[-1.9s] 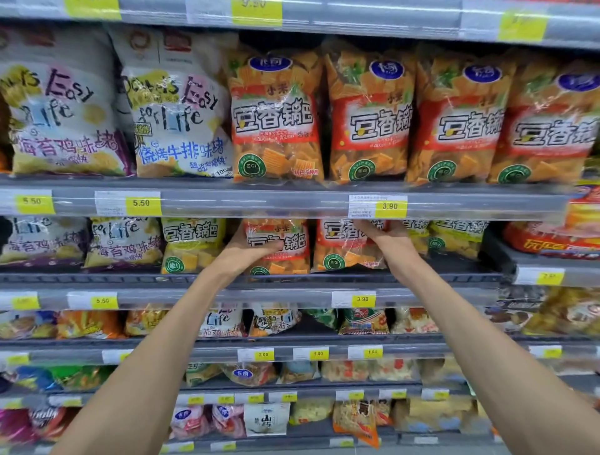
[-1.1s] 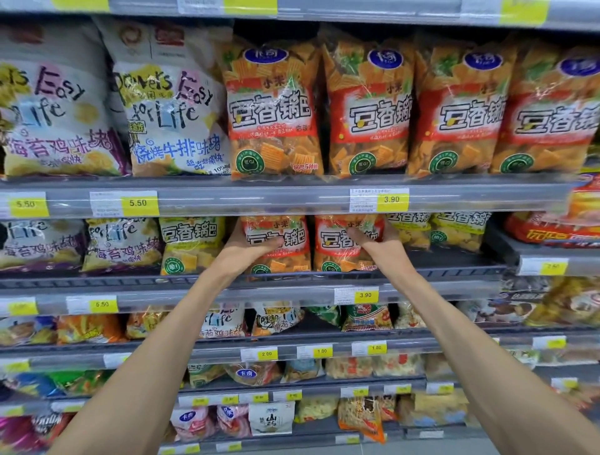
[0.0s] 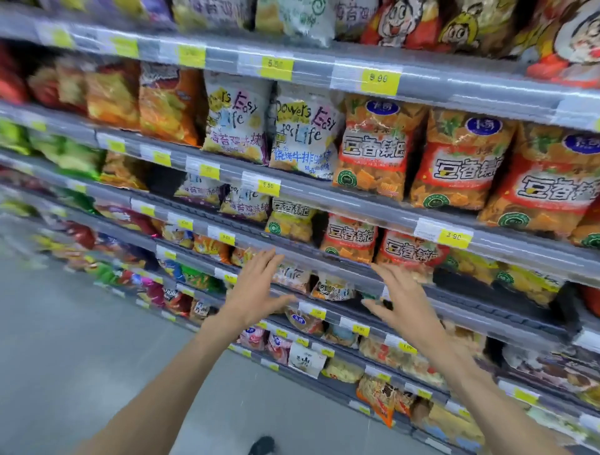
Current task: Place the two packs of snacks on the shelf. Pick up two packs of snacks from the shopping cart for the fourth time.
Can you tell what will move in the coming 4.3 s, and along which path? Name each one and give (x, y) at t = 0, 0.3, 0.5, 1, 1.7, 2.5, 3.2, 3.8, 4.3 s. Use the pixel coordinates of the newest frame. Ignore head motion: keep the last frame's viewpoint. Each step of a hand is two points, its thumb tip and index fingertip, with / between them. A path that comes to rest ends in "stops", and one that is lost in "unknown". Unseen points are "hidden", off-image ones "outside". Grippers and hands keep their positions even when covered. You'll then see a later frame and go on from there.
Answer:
left hand: (298, 293)/(282, 250) (177, 345)/(151, 299) (36, 428)/(0, 388) outside outside outside outside outside outside
right hand: (362, 298)/(374, 265) (252, 317)/(252, 267) (151, 347)/(139, 289) outside outside outside outside outside outside

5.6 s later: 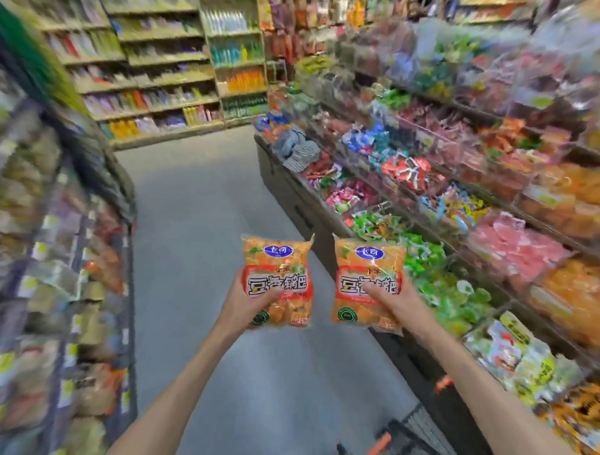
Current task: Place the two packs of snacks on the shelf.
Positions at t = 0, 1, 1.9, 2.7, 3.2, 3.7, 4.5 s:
orange rice cracker snack bag: (277, 282) outside outside outside outside outside outside
orange rice cracker snack bag: (368, 284) (94, 192) outside outside outside outside outside
left hand: (283, 291)/(263, 270) (9, 250)/outside outside outside outside outside outside
right hand: (368, 292)/(377, 273) (92, 193)/(86, 184) outside outside outside outside outside

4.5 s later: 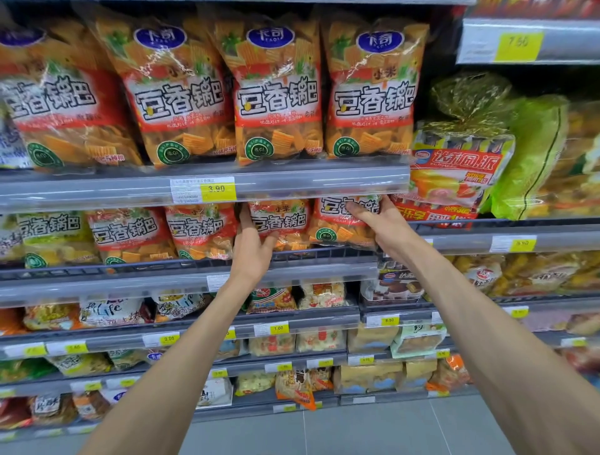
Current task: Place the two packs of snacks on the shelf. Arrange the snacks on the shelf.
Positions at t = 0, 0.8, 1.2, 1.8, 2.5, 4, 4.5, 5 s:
orange rice cracker snack bag: (346, 218) (342, 223) (341, 223) (340, 224) stops
left hand: (276, 231)/(243, 210) (268, 230)/(236, 213) (267, 237)/(243, 240) (268, 234)/(243, 220) (182, 226)/(178, 209) (109, 142)/(76, 89) (95, 143)/(55, 83) (264, 158)/(255, 93)
right hand: (347, 203)/(364, 192) (336, 221)/(351, 206) (340, 226)/(356, 206) (337, 225)/(377, 207) (253, 216)/(251, 212) (143, 129)/(142, 74) (139, 134)/(134, 78) (310, 133)/(339, 80)

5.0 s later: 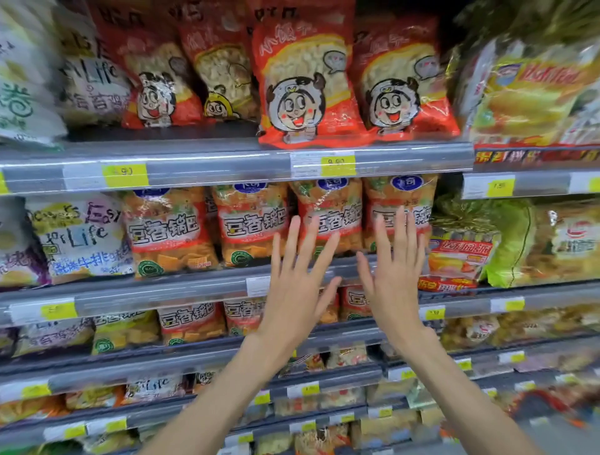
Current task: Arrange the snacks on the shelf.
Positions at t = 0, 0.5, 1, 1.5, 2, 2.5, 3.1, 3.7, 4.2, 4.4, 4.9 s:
left hand: (336, 270)/(331, 228) (350, 238)/(341, 199) (343, 239)/(338, 200) (341, 242)/(337, 205) (327, 282)/(322, 246) (218, 351)/(209, 314) (198, 339)/(180, 306) (201, 335)/(188, 306) (200, 337)/(191, 309) (231, 351)/(225, 316) (320, 338)/(311, 304)
right hand: (364, 247)/(385, 214) (379, 231)/(410, 198) (382, 232)/(414, 197) (377, 230)/(408, 196) (375, 252)/(405, 217) (267, 318)/(281, 282) (247, 334)/(267, 307) (239, 326)/(252, 299) (244, 328)/(254, 300) (267, 334)/(278, 304) (367, 317)/(382, 289)

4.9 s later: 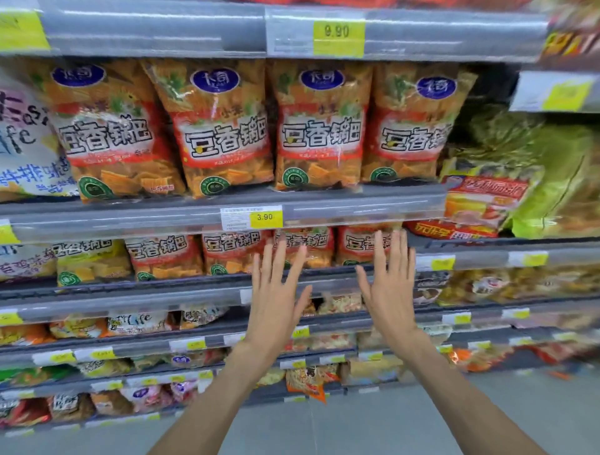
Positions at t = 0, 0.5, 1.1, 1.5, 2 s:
left hand: (307, 283)/(299, 245) (317, 260)/(308, 225) (314, 265)/(308, 234) (313, 259)/(310, 229) (310, 255)/(307, 222)
right hand: (363, 263)/(384, 232) (355, 248)/(376, 219) (359, 258)/(377, 230) (361, 252)/(376, 223) (362, 249)/(376, 220)

